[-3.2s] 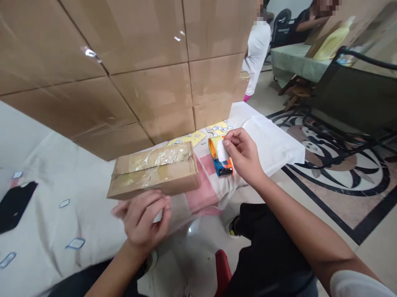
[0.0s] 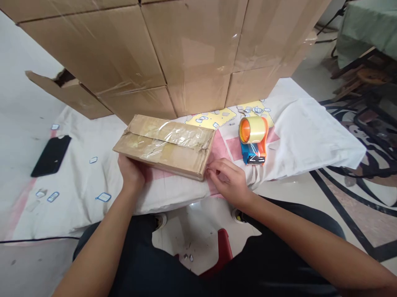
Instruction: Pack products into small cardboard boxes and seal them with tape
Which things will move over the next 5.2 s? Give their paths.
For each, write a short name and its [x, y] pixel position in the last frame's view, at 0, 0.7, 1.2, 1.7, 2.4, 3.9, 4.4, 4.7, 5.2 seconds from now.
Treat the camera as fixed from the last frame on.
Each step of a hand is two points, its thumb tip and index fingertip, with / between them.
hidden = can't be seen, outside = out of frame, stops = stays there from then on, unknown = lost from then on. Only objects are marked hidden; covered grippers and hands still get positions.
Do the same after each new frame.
taped cardboard box with label: [166, 146] [163, 146] [151, 161] [345, 114] [306, 91] stops
cardboard box with shiny taped flaps: [71, 93] [71, 93] [71, 93] [71, 93] [71, 93] [55, 171] [142, 131] [146, 133] [73, 169]
purple tissue pack: hidden hidden hidden hidden hidden outside [85, 84] [87, 91] hidden
right hand: [212, 172]/[206, 169] [204, 169]/[205, 137] [201, 193]/[206, 146] [367, 162]/outside [331, 112]/[348, 104] [138, 189]/[115, 152] [192, 173]/[182, 129] [195, 175]/[187, 153] [175, 189]/[178, 175]

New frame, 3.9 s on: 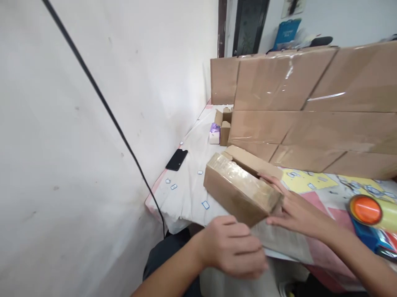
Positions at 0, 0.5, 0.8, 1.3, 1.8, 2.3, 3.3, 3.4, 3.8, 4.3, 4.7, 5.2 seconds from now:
cardboard box with shiny taped flaps: [242, 185] [303, 183] [290, 182] [294, 197] [303, 223] [300, 218] [290, 218] [292, 218] [297, 205] [271, 189] [282, 194] [270, 190]
purple tissue pack: [215, 133] [220, 130] [216, 133] [206, 120] [289, 184] [278, 207] [267, 213] [282, 196] [282, 196] [282, 196] hidden hidden
left hand: [257, 256]/[251, 251] [224, 139]/[219, 130] [217, 138]/[211, 134] [210, 152]/[190, 144] [267, 178]/[264, 163] [265, 195]/[262, 186] [277, 209]/[280, 212] [279, 199]/[271, 201] [277, 201]/[265, 202] [257, 179]/[240, 153] [261, 176]/[256, 177] [283, 200]/[274, 178]
right hand: [264, 218]/[256, 183] [323, 230]/[314, 187] [313, 233]/[307, 207] [314, 238]/[315, 227] [320, 250]/[320, 233] [314, 244]/[313, 225] [312, 233]/[303, 216] [318, 229]/[308, 215] [345, 201]/[325, 171] [304, 194]/[313, 167] [317, 201]/[330, 176] outside

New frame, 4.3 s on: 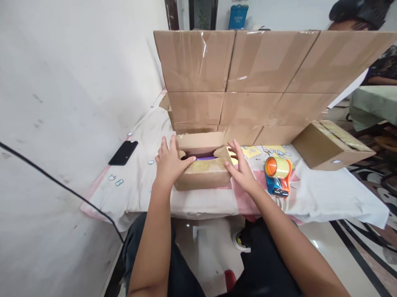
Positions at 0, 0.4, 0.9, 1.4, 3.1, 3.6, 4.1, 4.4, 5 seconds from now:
cardboard box with shiny taped flaps: [201, 163] [209, 165] [204, 165] [205, 163] [200, 164] stops
orange and blue tape dispenser: [278, 175] [278, 175] [280, 177] [275, 181] [267, 189] [307, 205] [285, 179] [282, 173] [282, 173]
strip of clear tape: hidden hidden hidden hidden hidden hidden hidden [268, 186] [224, 189]
left hand: [196, 157]/[179, 134] [198, 154]/[196, 155] [216, 171]/[212, 154] [216, 168]/[213, 154] [257, 213]/[254, 220] unknown
right hand: [226, 162]/[234, 139] [235, 166]/[243, 145] [285, 167]/[294, 163] [280, 172]/[277, 171] [290, 171]/[274, 174] [345, 180]/[311, 196] [296, 165]/[290, 170] [318, 167]/[313, 169] [225, 196]/[228, 197]

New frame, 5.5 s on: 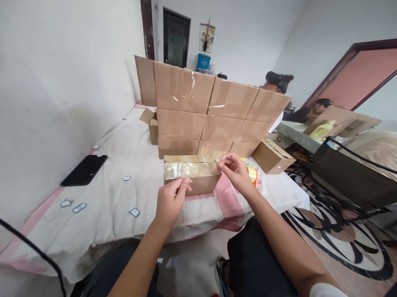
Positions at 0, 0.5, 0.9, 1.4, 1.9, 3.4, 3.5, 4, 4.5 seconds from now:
cardboard box with shiny taped flaps: [192, 173] [192, 173] [192, 173] [192, 173] [192, 173] [192, 171] [193, 172] [255, 159] [344, 181]
left hand: [186, 179]/[191, 186] [186, 175]/[194, 166] [187, 176]/[192, 171] [190, 178]/[195, 175] [199, 186]/[202, 173] [201, 188]/[199, 174] [200, 189]/[198, 176] [201, 200]/[196, 195] [221, 208]/[217, 211]
right hand: [218, 164]/[222, 163] [207, 168]/[211, 161] [203, 170]/[207, 162] [201, 169]/[204, 161] [201, 165]/[203, 159] [201, 156]/[208, 156] [205, 159]/[209, 154] [243, 187]/[257, 162] [319, 198]/[345, 192]

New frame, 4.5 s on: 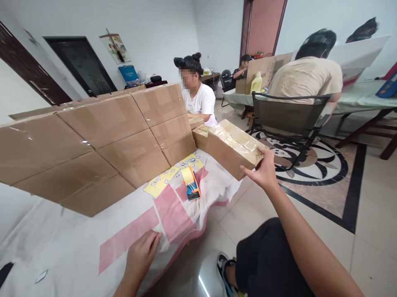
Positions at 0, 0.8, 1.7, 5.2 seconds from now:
cardboard box with shiny taped flaps: [234, 148] [222, 150] stops
cardboard box with torn flaps: hidden hidden [19, 201] [96, 211]
left hand: [158, 237]/[158, 241] [159, 232]/[163, 237] outside/[56, 262] [68, 196]/[62, 194]
right hand: [240, 167]/[256, 148] [216, 158]/[238, 142] [12, 213]/[28, 187] [141, 227]/[138, 189]

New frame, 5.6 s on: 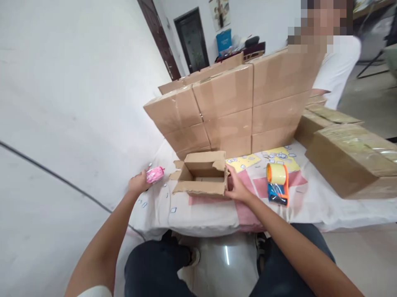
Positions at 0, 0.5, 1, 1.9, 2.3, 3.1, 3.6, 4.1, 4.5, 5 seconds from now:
cardboard box with torn flaps: [202, 175] [183, 255] [183, 255] [182, 196] [189, 193] [197, 199] [205, 201] [209, 192] [204, 198] [204, 195]
pink and white wipes pack: [154, 174] [166, 175] [204, 176] [207, 173] [207, 180] [212, 182] [212, 182] [212, 182] [212, 182] hidden
left hand: [154, 181]/[146, 173] [155, 189]/[151, 173] [198, 200]/[176, 173] [183, 182]/[187, 170] [184, 182]/[187, 174] [187, 181]/[188, 172] [174, 173]/[178, 167] [190, 171]/[192, 163] [185, 176]/[190, 178] [185, 176]/[193, 172]
right hand: [222, 190]/[225, 164] [240, 194]/[254, 154] [212, 176]/[219, 165] [203, 169]/[210, 160] [205, 175]/[210, 169] [217, 171]/[214, 172] [239, 168]/[232, 171] [229, 184]/[233, 161] [236, 176]/[231, 159] [225, 179]/[232, 163]

